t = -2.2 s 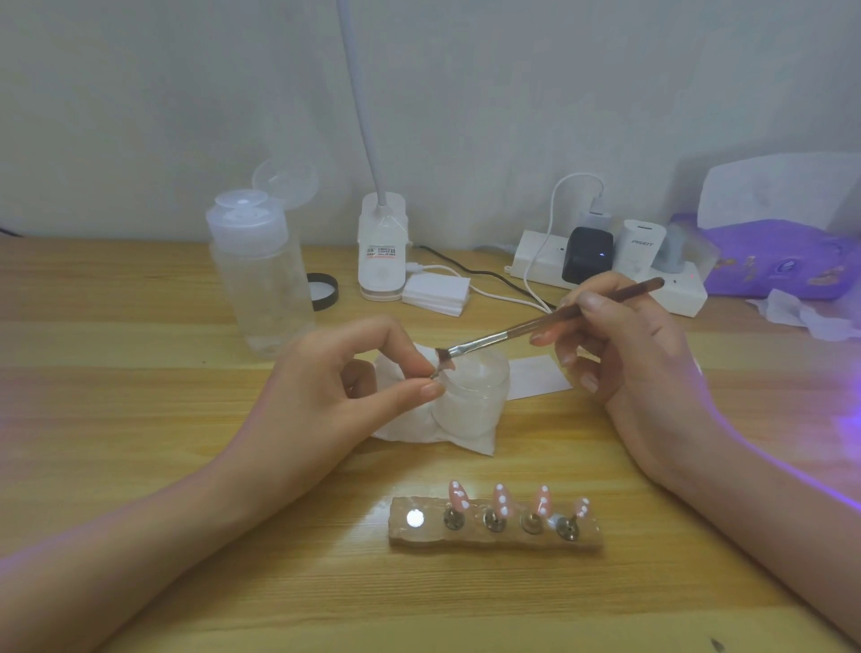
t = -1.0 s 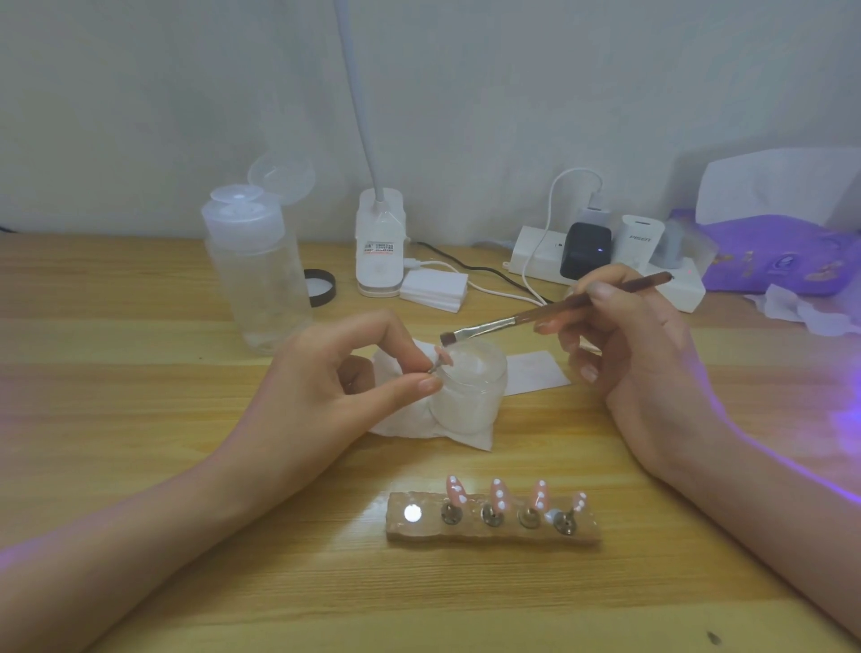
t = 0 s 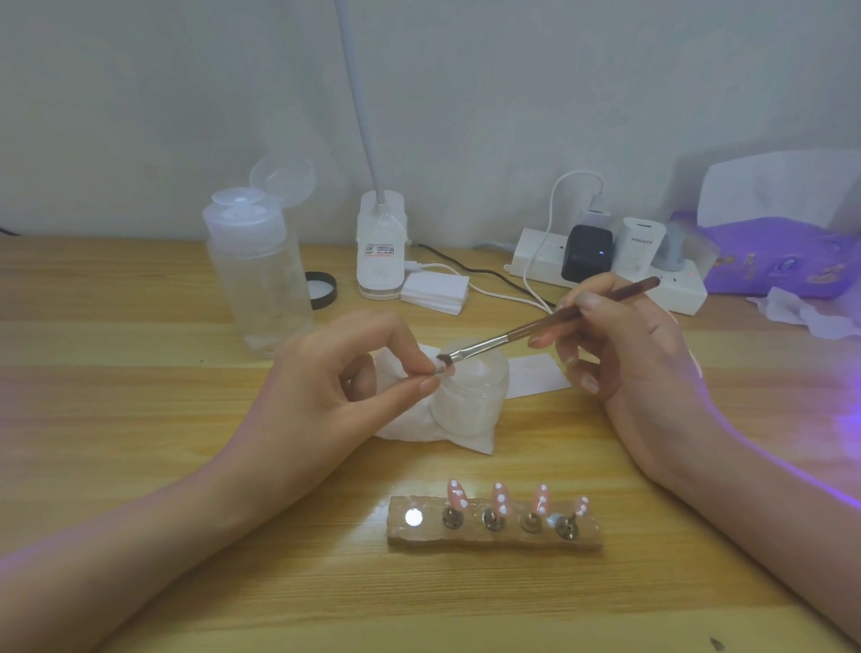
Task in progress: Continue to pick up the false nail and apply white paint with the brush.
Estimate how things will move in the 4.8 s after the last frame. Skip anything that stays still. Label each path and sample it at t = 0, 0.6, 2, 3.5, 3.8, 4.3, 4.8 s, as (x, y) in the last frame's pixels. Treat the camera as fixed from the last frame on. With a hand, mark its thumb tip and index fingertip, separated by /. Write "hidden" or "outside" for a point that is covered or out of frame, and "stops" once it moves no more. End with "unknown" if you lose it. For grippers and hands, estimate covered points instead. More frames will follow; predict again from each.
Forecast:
brown-handled nail brush: (549, 320) (549, 320) (554, 320) (564, 317) (565, 314) (561, 319) (559, 325)
right hand: (582, 293)/(574, 308) (578, 290)/(574, 308) (585, 292)/(579, 308) (587, 288)/(589, 306) (591, 289)/(591, 304) (588, 292)/(586, 306) (583, 293)/(582, 308)

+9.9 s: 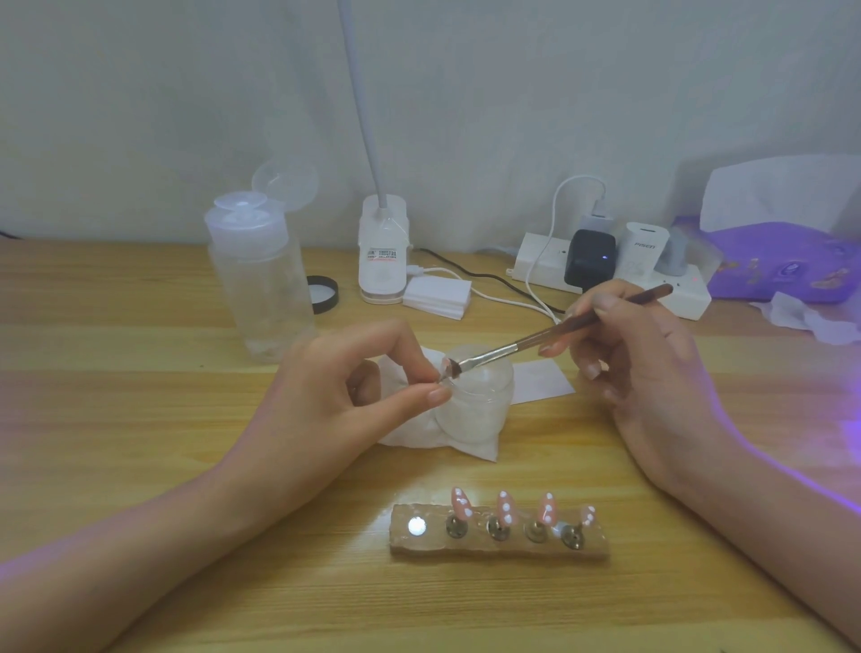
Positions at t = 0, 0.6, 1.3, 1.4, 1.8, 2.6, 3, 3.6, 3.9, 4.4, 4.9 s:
brown-handled nail brush: (561, 329) (562, 331) (571, 321) (560, 328) (566, 328) (555, 325) (564, 329) (584, 327) (622, 302) (650, 308) (627, 318)
pink polka-dot false nail on metal stand: (447, 370) (449, 369) (450, 367) (449, 368) (451, 372) (450, 373) (451, 372) (451, 372) (451, 373) (452, 374) (410, 322)
left hand: (449, 394)/(422, 394) (447, 392)/(421, 393) (446, 389)/(421, 392) (444, 387)/(419, 393) (440, 383)/(425, 388) (444, 386)/(424, 390) (437, 387)/(422, 392) (447, 384)/(424, 390) (449, 386)/(426, 392) (443, 388)/(425, 393) (417, 336)/(413, 339)
right hand: (592, 293)/(588, 314) (592, 298)/(584, 315) (605, 292)/(591, 310) (589, 296)/(578, 314) (593, 294)/(586, 311) (591, 291)/(575, 313) (593, 294)/(585, 313) (614, 285)/(607, 310) (647, 266)/(642, 292) (665, 284)/(665, 297) (656, 288)/(660, 300)

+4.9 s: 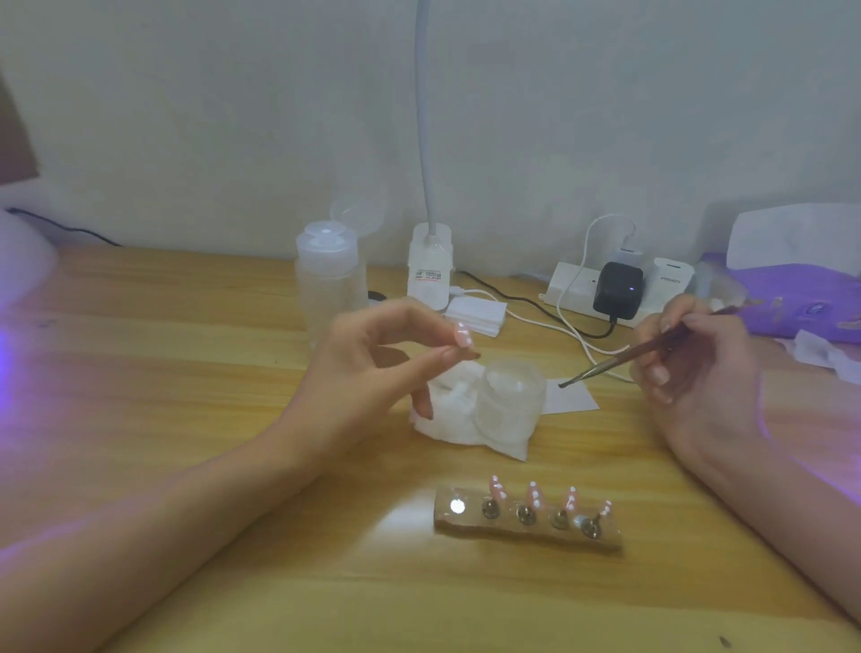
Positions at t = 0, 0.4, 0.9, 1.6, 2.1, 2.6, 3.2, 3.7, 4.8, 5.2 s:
brown-handled nail brush: (648, 346) (622, 344) (613, 344) (607, 351) (606, 349) (615, 348) (581, 344) (598, 347) (589, 348) (582, 353)
pink polka-dot false nail on metal stand: (463, 337) (457, 487) (458, 492) (437, 489) stops
pink polka-dot false nail on metal stand: (496, 491) (496, 491) (496, 491) (474, 488) (479, 501) (449, 362) (486, 365) (484, 362) (489, 378) (486, 381)
left hand: (468, 349)/(465, 351) (460, 512)/(461, 502) (465, 523)/(462, 502) (476, 536)/(477, 492) (486, 522)/(480, 506) (466, 382)/(451, 380) (485, 377)/(473, 376) (477, 371)/(468, 372) (485, 386)/(477, 393) (484, 385)/(474, 394)
right hand: (676, 321)/(679, 332) (644, 310)/(648, 331) (628, 306)/(634, 329) (624, 310)/(643, 337) (619, 309)/(636, 333) (629, 300)/(648, 337) (567, 313)/(581, 345) (630, 300)/(629, 332) (618, 313)/(616, 338) (610, 315)/(610, 340)

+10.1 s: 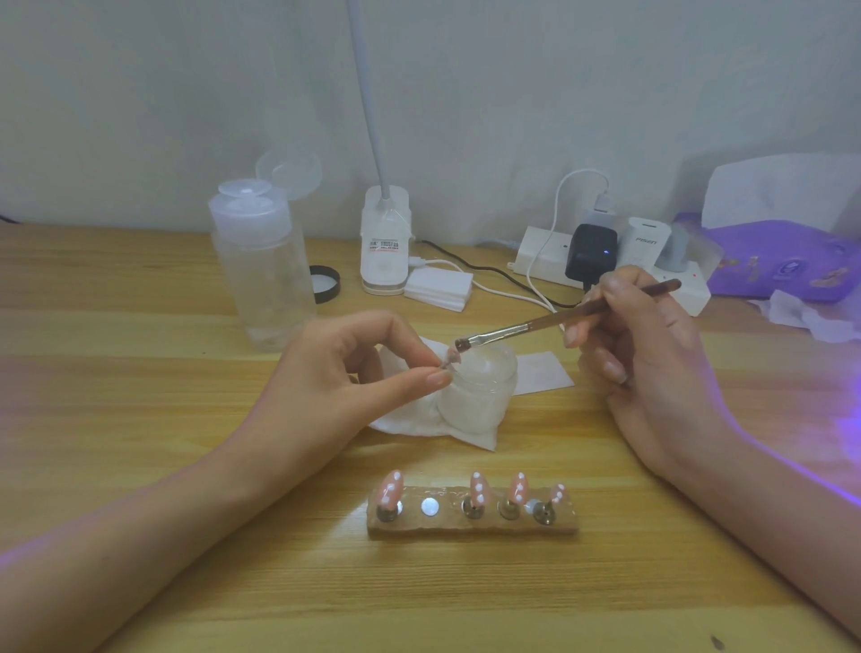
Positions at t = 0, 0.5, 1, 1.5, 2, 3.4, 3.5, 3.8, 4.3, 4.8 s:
brown-handled nail brush: (568, 315) (563, 321) (568, 317) (557, 321) (569, 318) (627, 308) (634, 303) (640, 317) (646, 315) (616, 325)
pink polka-dot false nail on metal stand: (452, 355) (450, 360) (453, 359) (451, 362) (452, 359) (453, 362) (452, 364) (453, 364) (452, 363) (441, 283)
left hand: (451, 377)/(432, 380) (447, 373)/(431, 378) (452, 376)/(429, 383) (447, 376)/(429, 385) (446, 375)/(428, 385) (448, 376)/(429, 381) (445, 376)/(428, 382) (443, 375)/(426, 381) (442, 377)/(428, 380) (457, 309)/(437, 300)
right hand: (600, 273)/(605, 302) (590, 280)/(597, 310) (598, 272)/(602, 303) (587, 275)/(592, 308) (598, 275)/(603, 305) (648, 262)/(660, 289) (660, 258)/(669, 283) (660, 289)/(658, 293) (673, 285)/(683, 294) (651, 290)/(659, 299)

